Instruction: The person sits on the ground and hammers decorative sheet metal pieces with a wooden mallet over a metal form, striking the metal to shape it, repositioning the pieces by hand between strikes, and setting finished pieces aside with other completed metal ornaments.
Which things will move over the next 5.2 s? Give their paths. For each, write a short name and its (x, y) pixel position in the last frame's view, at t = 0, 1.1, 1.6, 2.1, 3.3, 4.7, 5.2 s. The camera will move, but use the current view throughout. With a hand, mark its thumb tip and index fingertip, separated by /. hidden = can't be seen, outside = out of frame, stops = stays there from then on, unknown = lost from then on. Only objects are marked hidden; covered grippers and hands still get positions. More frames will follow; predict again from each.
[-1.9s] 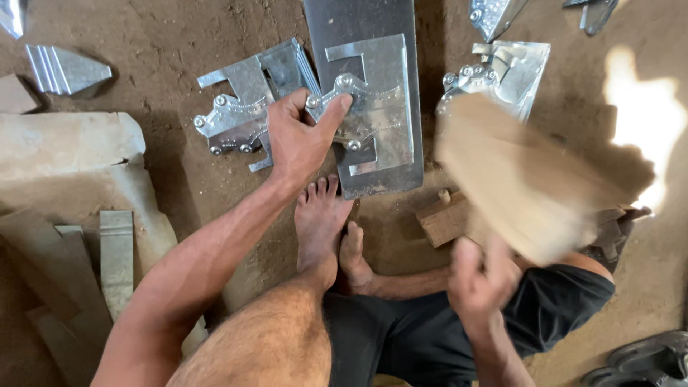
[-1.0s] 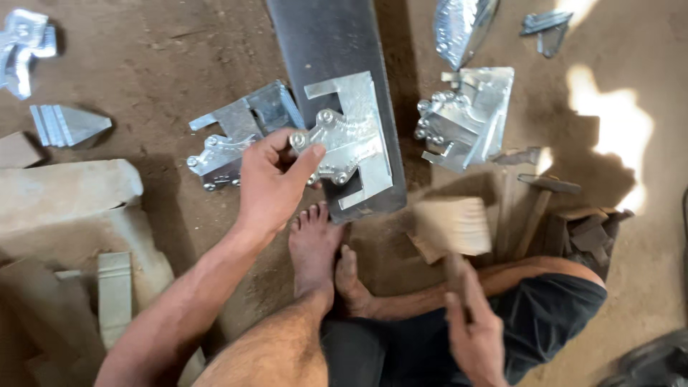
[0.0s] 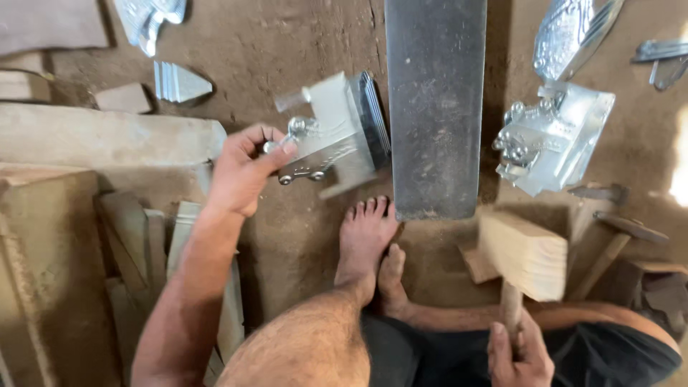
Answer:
large wooden mallet: (522, 255) (581, 185) (574, 122) (532, 168) (620, 167) (613, 177) (561, 165)
embossed sheet metal ornament: (323, 137) (416, 139) (416, 151) (417, 153) (417, 155) (435, 140) (457, 134)
left hand: (300, 143)/(293, 141) (414, 142)/(401, 132) (414, 158)/(412, 149) (412, 159)/(416, 155) (413, 162)/(415, 162) (423, 160)/(431, 143) (416, 158)/(455, 147)
right hand: (496, 324)/(508, 301) (514, 249)/(532, 217) (516, 221)/(532, 184) (531, 270)/(534, 242) (538, 235)/(543, 197) (561, 253)/(539, 230) (534, 227)/(517, 212)

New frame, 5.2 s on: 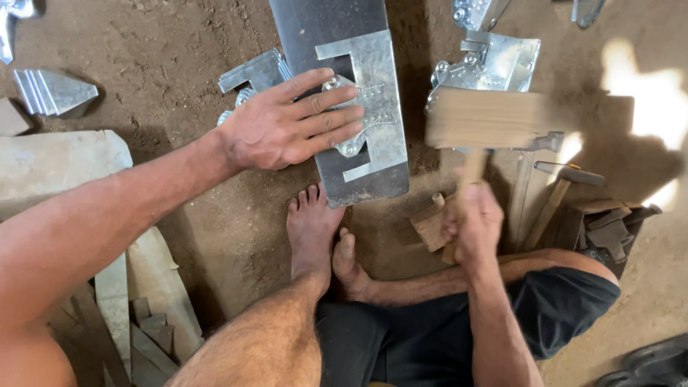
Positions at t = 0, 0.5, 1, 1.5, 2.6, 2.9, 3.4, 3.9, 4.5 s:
large wooden mallet: (489, 120) (464, 122) (566, 75) (554, 36) (479, 67) (452, 98) (550, 176) (532, 121) (530, 155)
embossed sheet metal ornament: (368, 105) (367, 105) (365, 106) (367, 105) (357, 119) (355, 117) (352, 120) stops
left hand: (330, 139)/(366, 121) (326, 139)/(365, 120) (320, 135)/(358, 115) (323, 135)/(357, 117) (327, 115)/(317, 124) (329, 118)/(315, 128) stops
right hand: (471, 188)/(454, 174) (479, 180)/(472, 164) (497, 148)/(479, 132) (485, 114)/(471, 101) (468, 178)/(499, 127) (461, 194)/(487, 144) (469, 235)/(499, 193) (459, 203)/(497, 158) (454, 212)/(484, 173)

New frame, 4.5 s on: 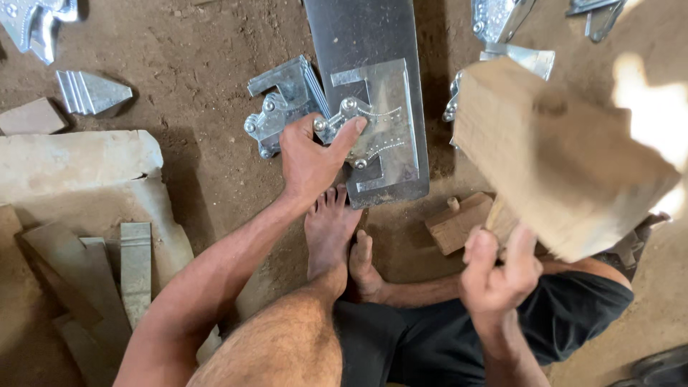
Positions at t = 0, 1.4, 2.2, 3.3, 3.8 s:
large wooden mallet: (559, 159) (432, 219) (502, 186) (482, 144) (457, 106)
embossed sheet metal ornament: (373, 127) (480, 73) stops
embossed sheet metal ornament: (283, 108) (299, 112) (272, 119) (342, 114) (349, 122)
left hand: (359, 123)/(346, 134) (286, 141)/(258, 97) (243, 130)/(221, 111) (349, 117)/(351, 115) (349, 129)/(344, 121)
right hand: (482, 214)/(513, 176) (438, 284)/(453, 257) (475, 253)/(485, 228) (456, 238)/(471, 205) (451, 207)/(467, 166)

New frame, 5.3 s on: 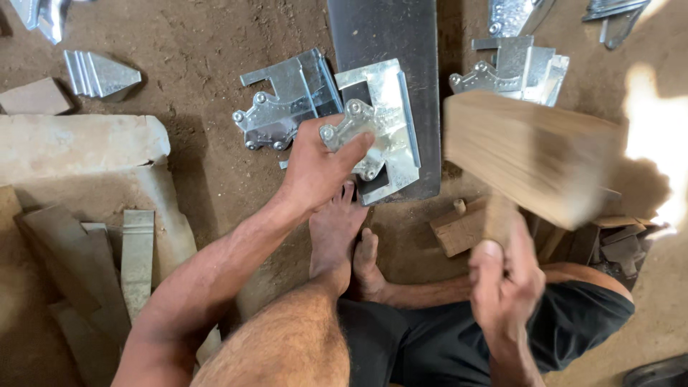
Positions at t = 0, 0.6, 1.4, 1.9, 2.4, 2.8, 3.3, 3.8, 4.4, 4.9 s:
large wooden mallet: (532, 158) (558, 122) (500, 137) (573, 128) (602, 118) (562, 132) (507, 130) (620, 95) (659, 93) (528, 57)
embossed sheet metal ornament: (376, 132) (374, 131) (370, 134) (435, 113) (415, 105) (406, 109) stops
left hand: (368, 137)/(369, 143) (365, 139)/(369, 139) (361, 141)/(365, 136) (377, 128)/(417, 119) (368, 137)/(404, 120) (364, 143)/(398, 126) (361, 146)/(396, 127) (358, 142)/(394, 123) (354, 141)/(399, 122) (358, 138)/(402, 123)
right hand: (488, 245)/(498, 206) (488, 205)/(507, 164) (478, 233)/(491, 200) (558, 213)/(541, 189) (553, 197)/(541, 176) (513, 203)/(502, 180) (506, 189)/(499, 178) (540, 157)/(523, 149) (592, 149)/(578, 123) (528, 127)/(530, 98)

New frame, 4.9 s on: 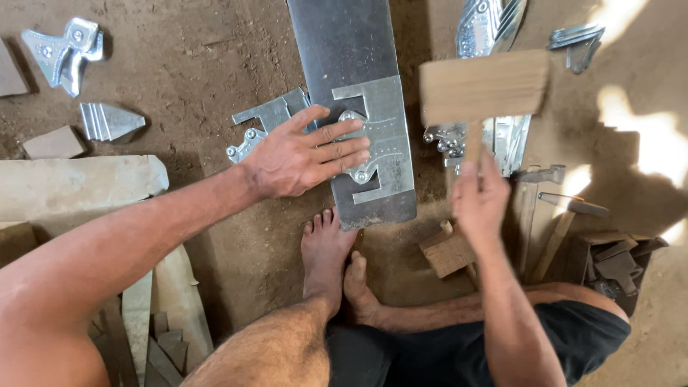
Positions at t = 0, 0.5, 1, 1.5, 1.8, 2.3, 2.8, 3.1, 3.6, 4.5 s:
large wooden mallet: (484, 88) (541, 156) (454, 71) (498, 149) (462, 163) (534, 103) (500, 157) (493, 189) (427, 243) (502, 243)
embossed sheet metal ornament: (376, 140) (377, 149) (358, 139) (357, 137) (354, 139) (349, 136) (351, 138) (350, 142) (426, 148) (414, 102)
embossed sheet metal ornament: (267, 125) (267, 125) (267, 125) (267, 125) (267, 125) (267, 125) (267, 125) (267, 125) (267, 125) (312, 148)
left hand: (333, 168)/(371, 153) (356, 161)/(370, 143) (345, 141)/(318, 151) (346, 142)/(335, 150) (347, 140)/(341, 146) (348, 138)/(341, 144) (349, 140)/(336, 143) (352, 139)/(345, 146) (395, 144)/(394, 142) (283, 164)/(281, 149)
right hand: (490, 150)/(492, 124) (476, 217)/(501, 184) (449, 183)/(470, 132) (466, 226)/(491, 183) (460, 244)/(487, 201) (464, 189)/(494, 142) (463, 233)/(489, 191) (458, 258)/(473, 233) (435, 312)/(450, 285) (461, 298)/(471, 295)

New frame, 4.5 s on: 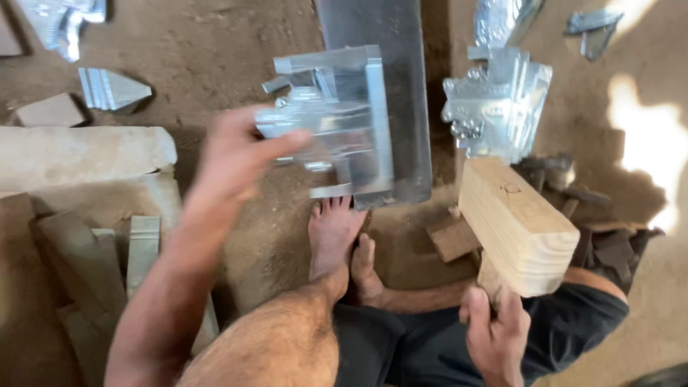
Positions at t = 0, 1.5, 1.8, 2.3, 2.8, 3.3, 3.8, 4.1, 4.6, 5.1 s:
large wooden mallet: (516, 226) (469, 113) (453, 139) (562, 217) (524, 116) (466, 135) (562, 176) (550, 132) (576, 117) (505, 82)
embossed sheet metal ornament: (333, 124) (368, 132) (368, 133) (364, 135) (370, 139) (367, 140) (391, 101) (393, 116) stops
left hand: (304, 138)/(302, 123) (360, 133)/(356, 147) (360, 135)/(364, 137) (358, 136)/(363, 138) (359, 141)/(362, 143) (354, 142)/(359, 143) (392, 118)/(408, 95) (363, 132)/(404, 122) (358, 139)/(394, 124) (356, 137)/(393, 124)
right hand: (474, 279)/(482, 276) (460, 195)/(471, 155) (487, 234)/(486, 217) (498, 256)/(514, 225) (476, 208)/(483, 170) (476, 224)/(478, 201) (533, 241)/(522, 209) (524, 196)/(500, 203) (519, 192)/(507, 178) (487, 144)/(493, 119)

